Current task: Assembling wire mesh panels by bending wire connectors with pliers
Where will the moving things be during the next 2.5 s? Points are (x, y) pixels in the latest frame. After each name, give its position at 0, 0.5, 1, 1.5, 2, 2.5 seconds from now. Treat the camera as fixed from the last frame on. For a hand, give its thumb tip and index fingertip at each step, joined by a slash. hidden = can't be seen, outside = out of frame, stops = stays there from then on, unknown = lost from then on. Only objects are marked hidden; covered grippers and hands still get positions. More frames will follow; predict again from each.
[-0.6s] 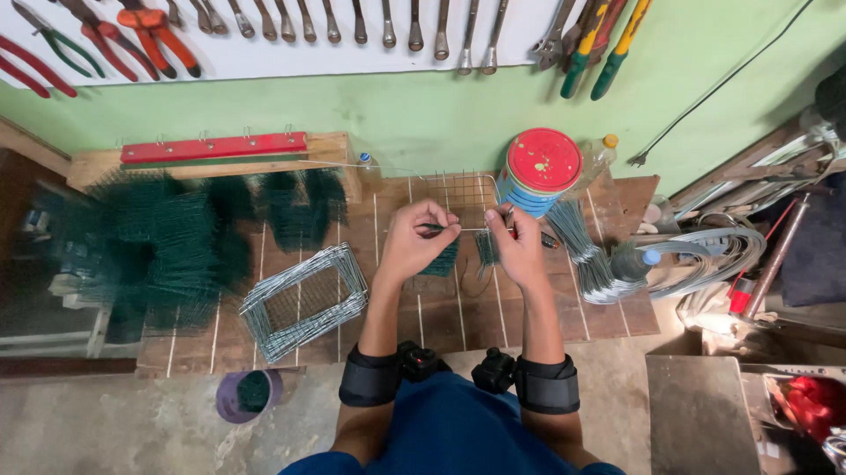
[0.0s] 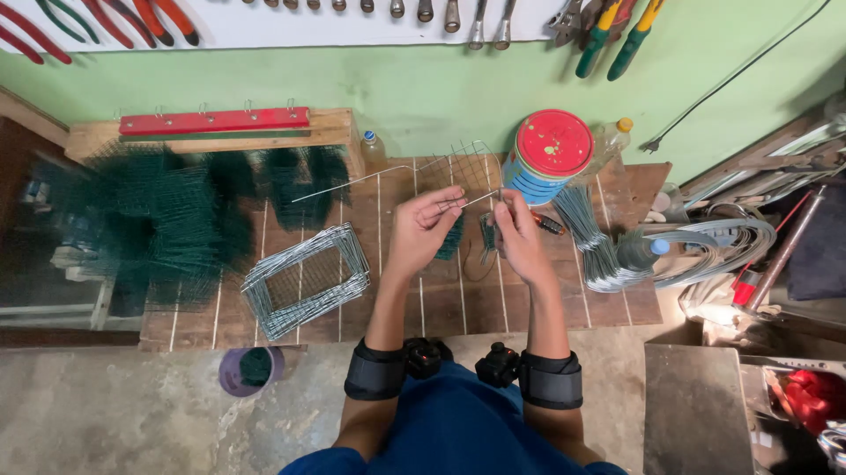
wire mesh panel with bent wire frame: (456, 177) (452, 170) (452, 171) (457, 172) (463, 209) (460, 179)
small red-handled pliers: (502, 235) (480, 226) (479, 227) (484, 237) (490, 252) (493, 225)
left hand: (456, 211)/(458, 189) (460, 204)/(456, 186) (464, 204)/(459, 186) (465, 203)/(463, 188) (464, 214)/(476, 204) (457, 217)/(458, 193)
right hand: (500, 206)/(495, 196) (478, 218)/(472, 222) (479, 215)/(474, 230) (483, 213)/(479, 237) (483, 218)/(483, 245) (473, 225)/(476, 207)

